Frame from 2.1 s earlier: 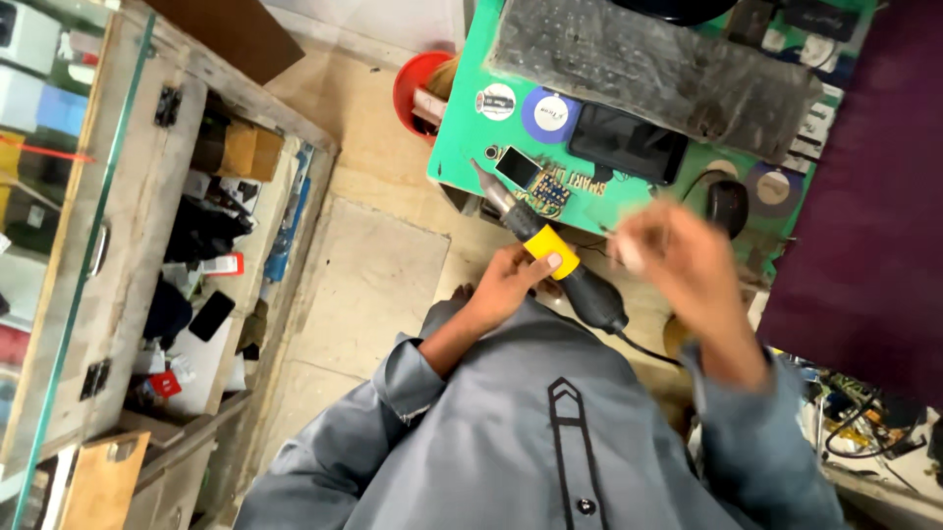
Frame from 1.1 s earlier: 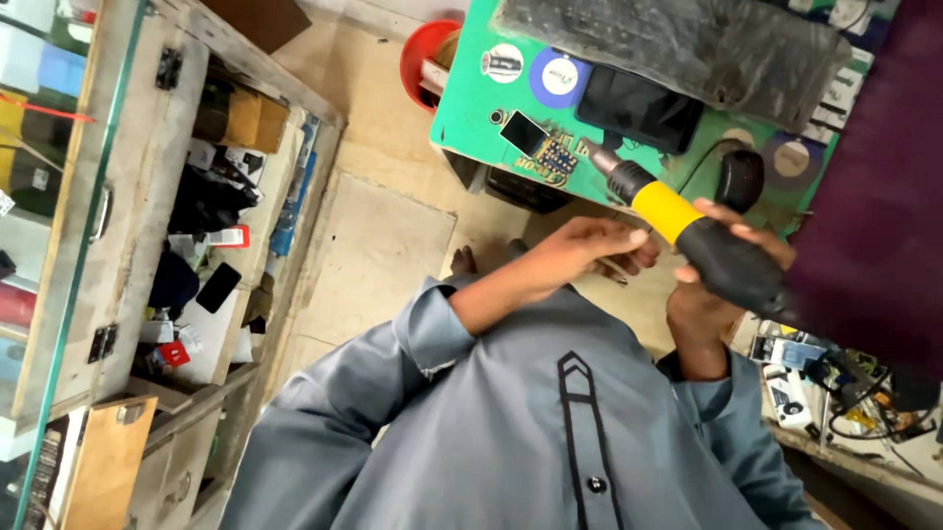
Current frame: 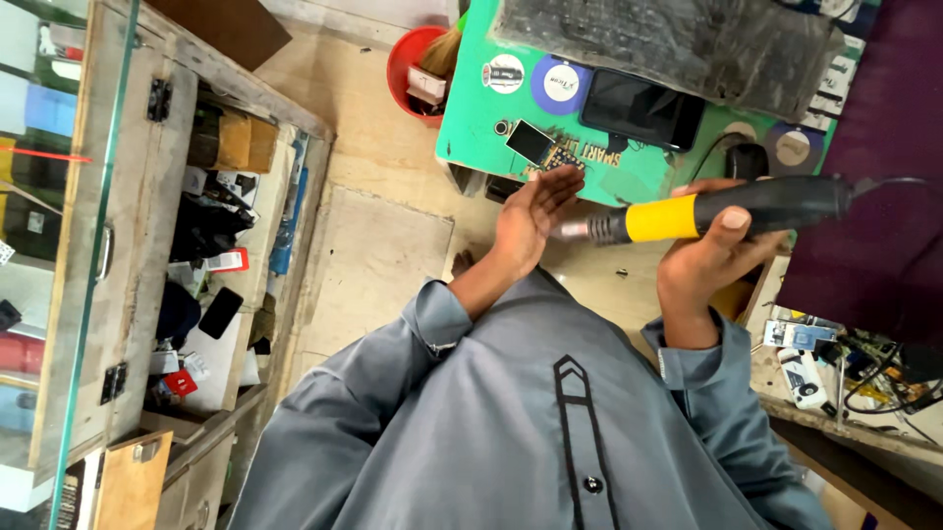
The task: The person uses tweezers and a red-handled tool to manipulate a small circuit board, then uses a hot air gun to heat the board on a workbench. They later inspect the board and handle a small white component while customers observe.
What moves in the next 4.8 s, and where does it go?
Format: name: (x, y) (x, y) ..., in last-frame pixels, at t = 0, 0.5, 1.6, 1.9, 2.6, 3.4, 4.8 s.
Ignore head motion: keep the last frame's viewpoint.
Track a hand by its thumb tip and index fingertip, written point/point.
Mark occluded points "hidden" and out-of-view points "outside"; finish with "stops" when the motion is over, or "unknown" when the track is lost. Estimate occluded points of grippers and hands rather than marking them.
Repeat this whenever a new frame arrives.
black and yellow hot air gun: (698, 215) (716, 182) (694, 175) (696, 175) (691, 177) (688, 179) (687, 171)
small phone circuit board with screen: (542, 150) (545, 161) (570, 173) stops
left hand: (532, 173)/(569, 168) (544, 183)/(557, 144) (564, 192)/(568, 140) stops
right hand: (737, 220)/(789, 183) (739, 183)/(837, 165) (691, 170)/(784, 153) (692, 168)/(787, 153) (688, 172)/(781, 158) stops

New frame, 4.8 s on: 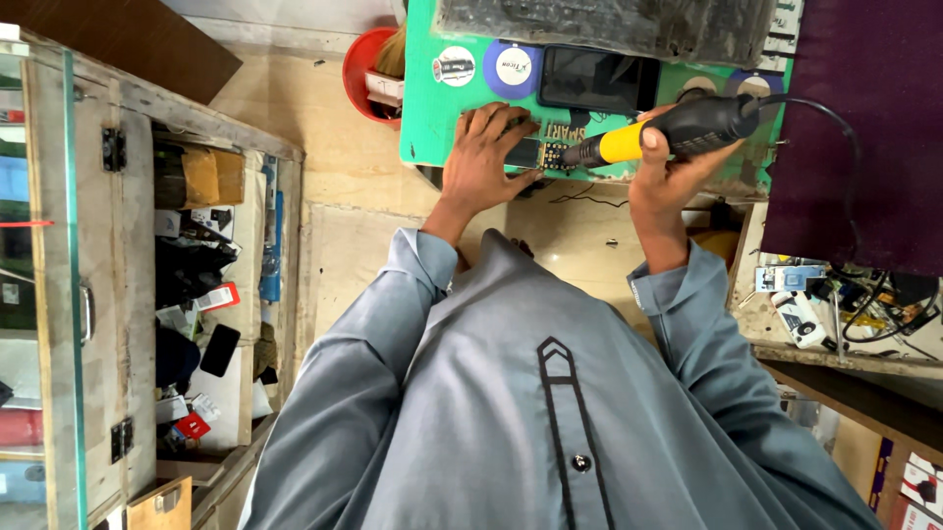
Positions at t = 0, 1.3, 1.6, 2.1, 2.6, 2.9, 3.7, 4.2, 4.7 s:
black and yellow hot air gun: (653, 135) (701, 129) (699, 132) (661, 136) (654, 133) (655, 133) (655, 140) (665, 141) (672, 135)
left hand: (539, 177)/(534, 126) (544, 176)/(555, 147) (544, 175)/(558, 136) (537, 172)/(546, 105) stops
right hand: (653, 133)/(740, 103) (717, 125)/(818, 109) (716, 127)/(811, 113) (666, 133)/(751, 105) (655, 133)/(739, 98) (656, 133)/(740, 102) (658, 138)/(744, 108) (671, 137)/(759, 109) (677, 133)/(766, 108)

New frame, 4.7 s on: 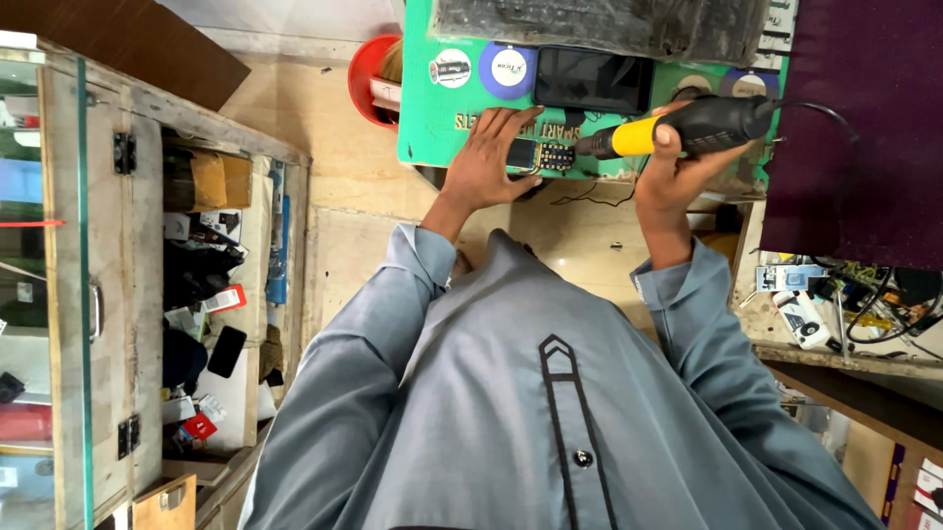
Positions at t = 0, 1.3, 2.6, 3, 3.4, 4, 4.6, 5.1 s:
black and yellow hot air gun: (663, 132) (662, 138) (655, 134) (666, 138) (662, 139) (661, 138) (669, 138) (686, 135)
left hand: (539, 181)/(539, 106) (538, 183)/(540, 109) (537, 179)/(543, 123) (538, 179)/(542, 133) (539, 178)/(541, 138) (540, 176)/(541, 142) stops
right hand: (667, 129)/(756, 104) (666, 133)/(763, 108) (656, 130)/(739, 100) (672, 131)/(768, 103) (669, 131)/(766, 105) (668, 132)/(763, 104) (677, 130)/(774, 106) (701, 129)/(793, 116)

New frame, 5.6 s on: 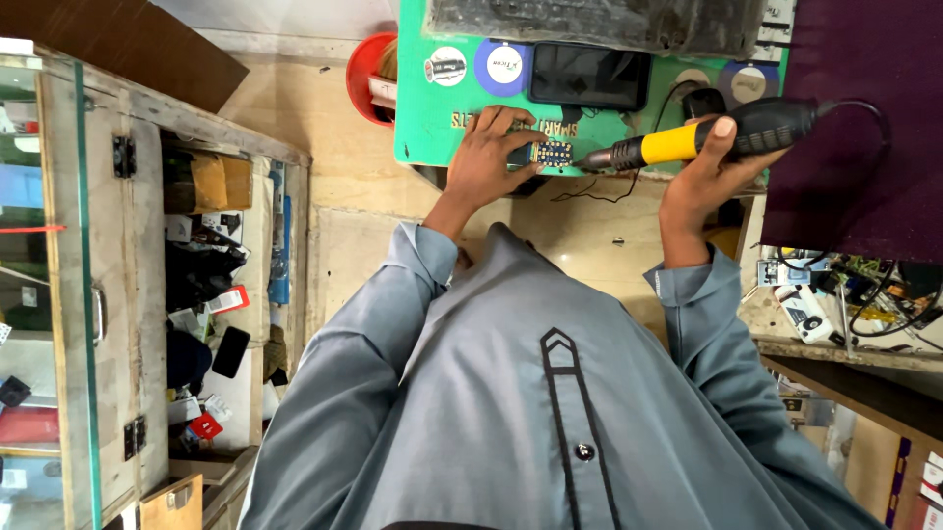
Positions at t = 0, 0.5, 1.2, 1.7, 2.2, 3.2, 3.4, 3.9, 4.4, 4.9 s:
black and yellow hot air gun: (698, 140) (702, 136) (748, 136) (731, 140) (668, 146) (642, 149) stops
left hand: (538, 170)/(543, 143) (538, 171)/(543, 143) (543, 154)/(539, 146) (546, 127)/(535, 128) (541, 151)/(541, 140) (524, 151)/(529, 131) stops
right hand: (729, 129)/(800, 122) (734, 126)/(802, 118) (797, 132)/(857, 122) (769, 133)/(849, 121) (672, 143)/(765, 119) (635, 150)/(716, 114) stops

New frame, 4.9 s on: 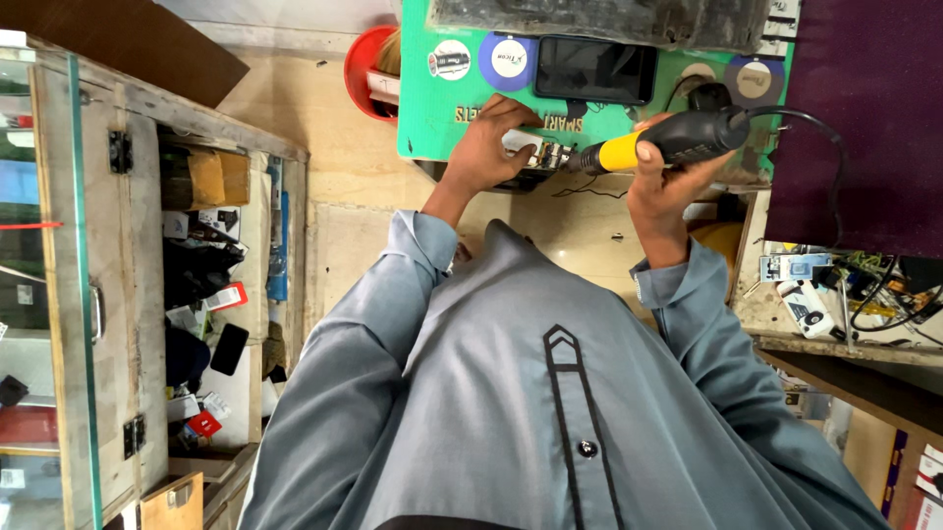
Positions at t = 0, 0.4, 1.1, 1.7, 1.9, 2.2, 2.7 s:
black and yellow hot air gun: (650, 146) (645, 148) (664, 139) (666, 137) (666, 136) (667, 135) (667, 148)
right hand: (644, 148)/(727, 108) (640, 148)/(719, 111) (662, 140)/(752, 106) (666, 133)/(765, 99) (667, 133)/(765, 100) (667, 132)/(762, 100) (668, 147)/(756, 116)

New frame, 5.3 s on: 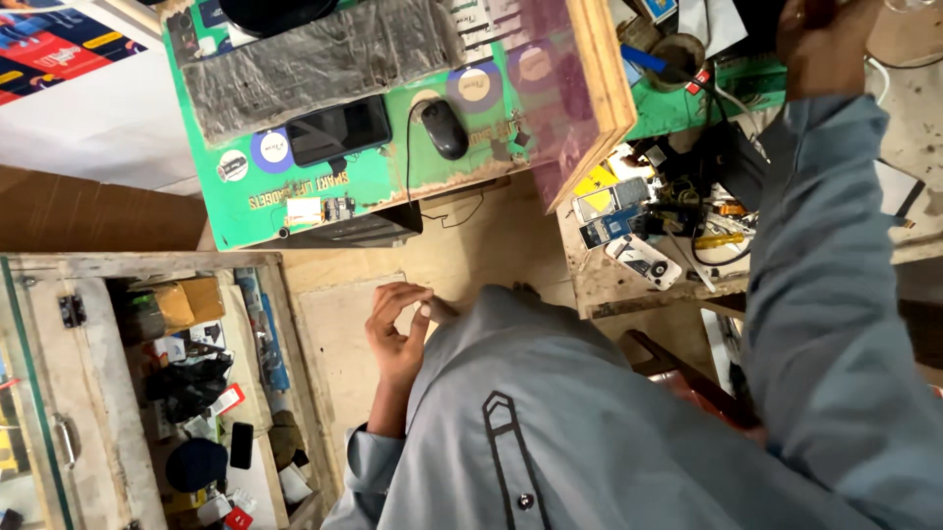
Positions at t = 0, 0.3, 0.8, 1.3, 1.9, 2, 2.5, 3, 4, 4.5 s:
small phone circuit board with screen: (320, 211) (320, 211) (323, 208) (322, 202) (323, 197) (310, 197) (149, 231) (2, 310) outside outside
left hand: (426, 306)/(426, 293) (387, 261)/(382, 251) (331, 220)/(323, 188) (336, 212)/(323, 193) (320, 206)/(315, 189) (312, 208)/(302, 192) (186, 241)/(173, 227) (45, 316)/(31, 314) (7, 517)/(12, 502) (63, 504)/(60, 505)

